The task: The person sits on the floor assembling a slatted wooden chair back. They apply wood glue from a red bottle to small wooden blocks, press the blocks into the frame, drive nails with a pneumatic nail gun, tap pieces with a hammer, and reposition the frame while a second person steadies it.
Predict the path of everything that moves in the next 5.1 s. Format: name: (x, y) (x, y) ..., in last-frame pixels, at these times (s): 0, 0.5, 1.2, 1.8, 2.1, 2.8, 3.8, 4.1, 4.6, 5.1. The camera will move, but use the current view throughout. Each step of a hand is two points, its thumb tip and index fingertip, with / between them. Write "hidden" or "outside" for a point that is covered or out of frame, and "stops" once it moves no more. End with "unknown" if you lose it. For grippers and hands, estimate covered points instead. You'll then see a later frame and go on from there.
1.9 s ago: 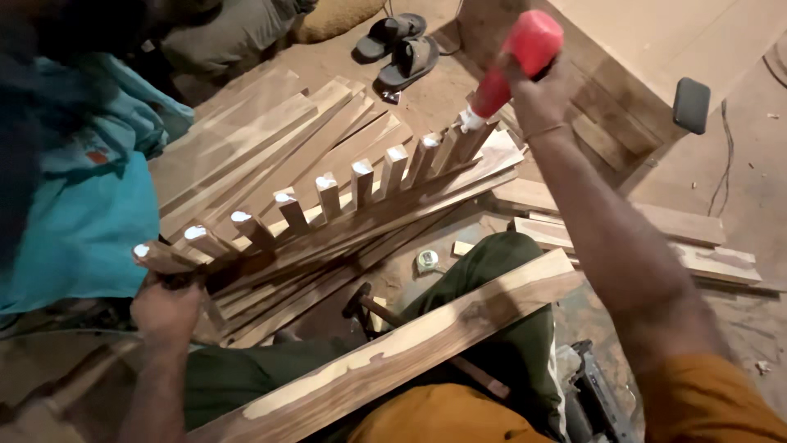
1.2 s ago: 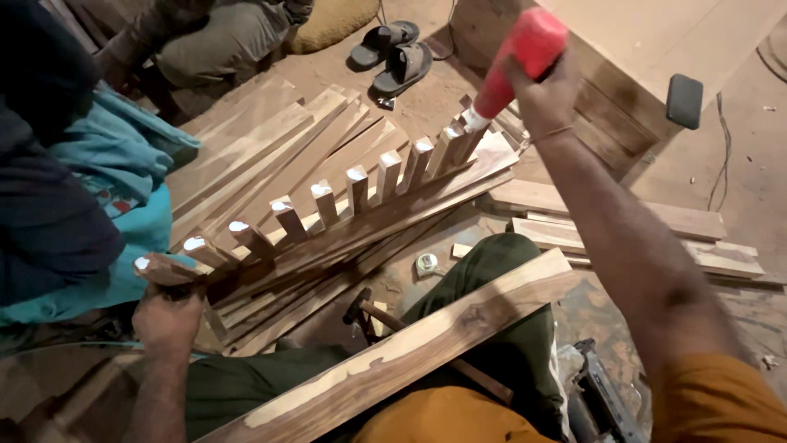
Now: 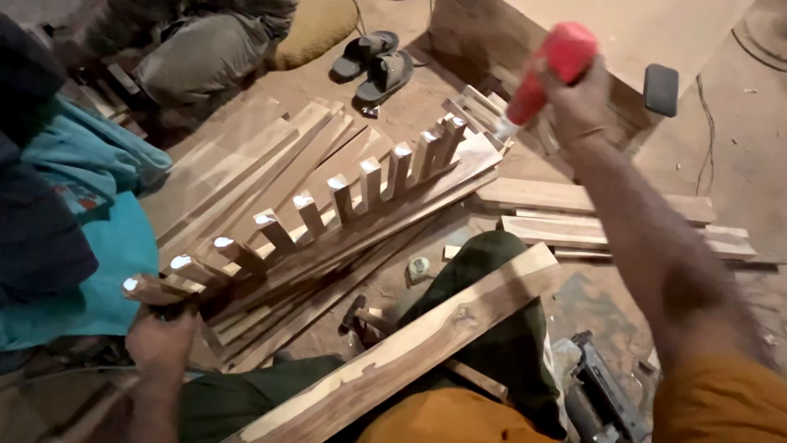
red glue bottle: (548, 75) (621, 254) hidden hidden hidden hidden hidden hidden hidden hidden
left hand: (196, 297)/(165, 295) (209, 305)/(185, 306) (220, 291)/(191, 296) (217, 296)/(175, 294) (214, 292)/(184, 293) (207, 304)/(180, 300) (212, 297)/(187, 295) (214, 303)/(186, 298) (215, 301)/(189, 295) (192, 296)/(190, 292)
right hand: (541, 64)/(566, 47) (603, 253)/(615, 250) (509, 242)/(514, 229) (485, 227)/(485, 220) (361, 264)/(352, 249) (186, 327)/(142, 291) (204, 326)/(168, 290) (245, 294)/(218, 246) (236, 298)/(207, 259) (234, 303)/(207, 255)

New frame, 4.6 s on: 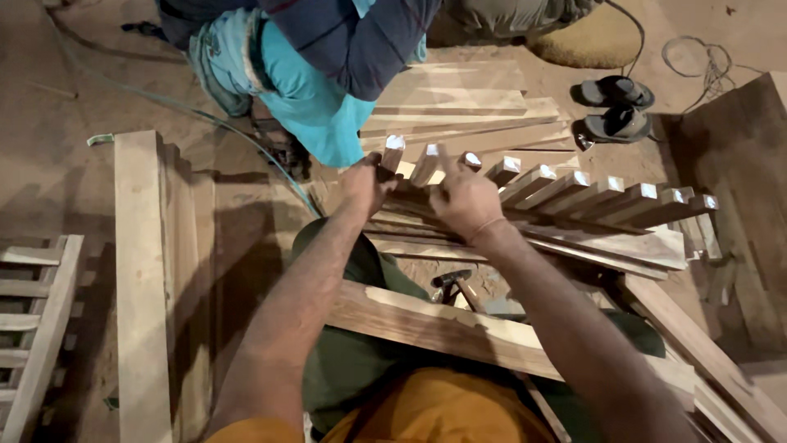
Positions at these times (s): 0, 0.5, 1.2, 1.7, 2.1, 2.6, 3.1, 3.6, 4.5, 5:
left hand: (398, 178)/(385, 159) (398, 160)/(391, 157) (400, 179)/(384, 164) stops
right hand: (432, 189)/(442, 143) (424, 190)/(441, 141) (453, 204)/(463, 157) (463, 211)/(468, 163) (484, 194)/(502, 148) (464, 193)/(476, 140) (503, 210)/(515, 163) (511, 218)/(520, 167) (509, 202)/(530, 154) (534, 210)/(548, 167)

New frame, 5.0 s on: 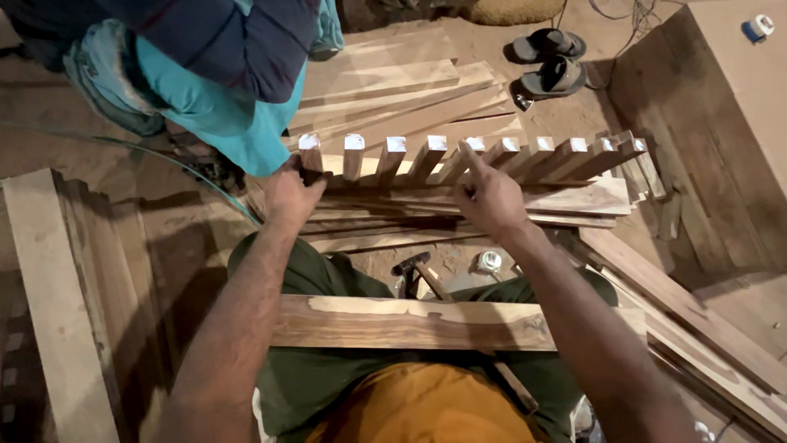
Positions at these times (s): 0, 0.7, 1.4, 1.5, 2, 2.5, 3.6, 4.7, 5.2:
right hand: (462, 184)/(467, 138) (468, 181)/(478, 134) (485, 185)/(498, 136) (500, 178)/(514, 136) (501, 185)/(513, 142) (509, 172)/(529, 132) (535, 186)/(553, 145) (562, 185)/(580, 143) (569, 183)/(577, 139)

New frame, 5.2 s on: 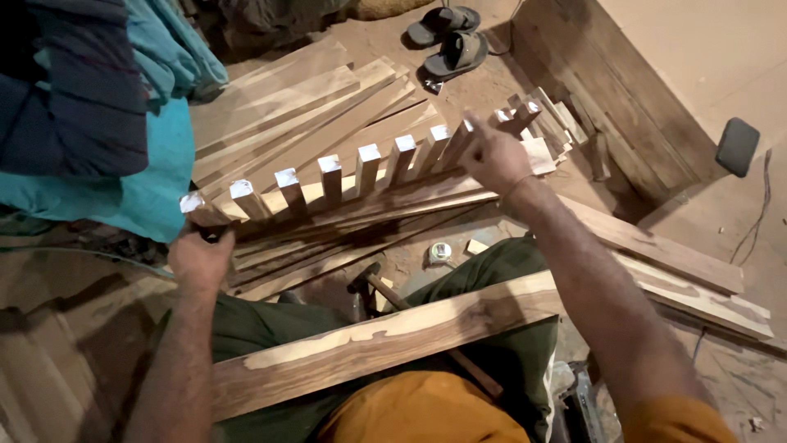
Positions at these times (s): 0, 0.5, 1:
right hand: (476, 160)/(471, 115) (465, 169)/(461, 127) (500, 147)/(503, 108)

